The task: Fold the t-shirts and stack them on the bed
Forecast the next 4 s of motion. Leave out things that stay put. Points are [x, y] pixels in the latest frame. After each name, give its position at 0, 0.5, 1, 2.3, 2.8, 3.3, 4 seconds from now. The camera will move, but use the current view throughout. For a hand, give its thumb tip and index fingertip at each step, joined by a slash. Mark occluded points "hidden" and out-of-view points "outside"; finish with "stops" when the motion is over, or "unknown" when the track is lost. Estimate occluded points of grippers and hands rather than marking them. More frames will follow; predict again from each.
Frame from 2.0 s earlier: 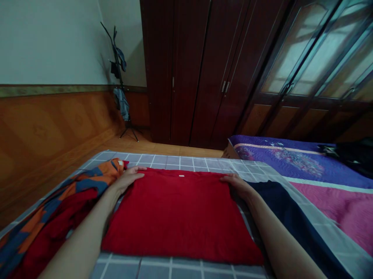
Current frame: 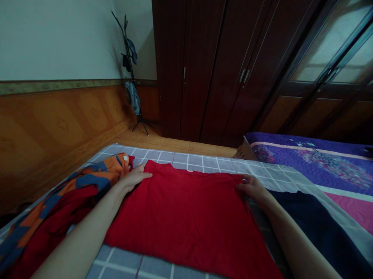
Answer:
left hand: [154, 174]/[155, 167] [173, 190]/[174, 174] [171, 185]/[173, 172] [170, 186]/[171, 172] [216, 208]/[213, 184] [155, 186]/[155, 171] [139, 224]/[143, 198]
right hand: [236, 186]/[234, 179] [204, 200]/[205, 180] [198, 196]/[204, 178] [211, 188]/[221, 176] stops

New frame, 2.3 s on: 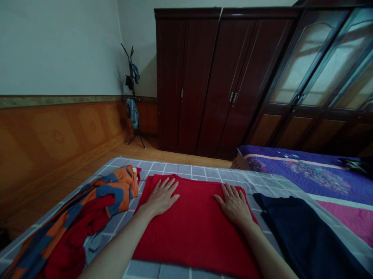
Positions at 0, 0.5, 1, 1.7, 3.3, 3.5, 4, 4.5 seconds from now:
red t-shirt: [195, 221] [195, 221] [195, 221] [195, 221] [195, 221] [190, 219] [188, 222] [164, 218]
left hand: [178, 196]/[177, 183] [223, 215]/[217, 193] [164, 197]/[162, 182] [152, 234]/[155, 209] [157, 246]/[161, 218] [157, 245]/[161, 218] [142, 216]/[147, 200] [134, 205]/[136, 197]
right hand: [216, 197]/[223, 185] [217, 198]/[223, 186] [217, 197]/[223, 186] [217, 197]/[223, 186] [261, 248]/[266, 239] [258, 249]/[267, 255] [258, 247]/[259, 242] [157, 206]/[155, 197]

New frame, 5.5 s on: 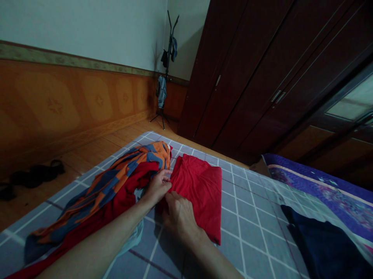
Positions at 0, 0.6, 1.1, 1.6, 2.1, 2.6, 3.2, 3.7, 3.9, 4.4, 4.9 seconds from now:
red t-shirt: [195, 194] [194, 193] [202, 210] [196, 212] [195, 211] [196, 210] [196, 211] [203, 207] stops
left hand: [169, 184]/[172, 174] [172, 187]/[173, 174] [182, 196]/[178, 191] [180, 193]/[177, 199] [175, 196]/[174, 204] [181, 212]/[172, 212] [181, 207]/[173, 209] [196, 241]/[200, 206] [196, 244]/[198, 206] stops
right hand: [169, 211]/[164, 203] [223, 240]/[212, 229] [238, 239]/[232, 232] [189, 166]/[190, 165] [184, 165]/[185, 166] [184, 164]/[186, 166] [181, 165]/[185, 167] [182, 181]/[181, 170] [178, 182]/[178, 169] [173, 167]/[178, 158] [187, 189]/[189, 174]

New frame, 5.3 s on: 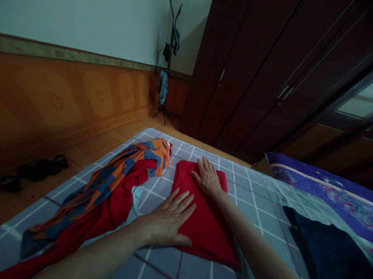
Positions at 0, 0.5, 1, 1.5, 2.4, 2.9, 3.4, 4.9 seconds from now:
right hand: [191, 174]/[196, 162] [203, 191]/[208, 175] [192, 223]/[198, 194] [188, 234]/[197, 197] [190, 228]/[196, 197] [208, 273]/[215, 228] [200, 260]/[204, 224] [229, 223]/[230, 217]

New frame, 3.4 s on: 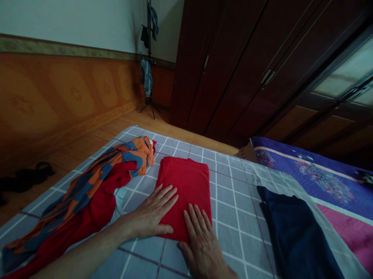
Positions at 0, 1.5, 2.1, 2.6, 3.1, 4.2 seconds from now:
red t-shirt: [184, 195] [184, 195] [183, 199] [201, 214] outside [318, 254]
left hand: [168, 231]/[179, 197] [164, 191]/[165, 176] [165, 191]/[158, 174] [178, 199]/[177, 196] [272, 231]/[260, 212] [291, 262]/[286, 229]
right hand: [181, 241]/[183, 213] [207, 208]/[209, 202] [205, 221]/[202, 214] [228, 233]/[222, 224] outside outside

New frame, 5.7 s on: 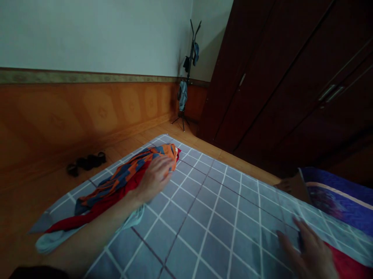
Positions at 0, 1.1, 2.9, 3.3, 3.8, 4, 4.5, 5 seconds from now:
orange and blue striped t-shirt: [125, 175] [170, 138] hidden [238, 269] [223, 260] [214, 248] [213, 248] [218, 253]
left hand: [171, 174]/[177, 165] [168, 126]/[171, 128] [223, 250]/[225, 208] [218, 212]/[217, 204] [202, 223]/[206, 218] [170, 181]/[171, 175] [180, 182]/[179, 175] [183, 183]/[181, 185]

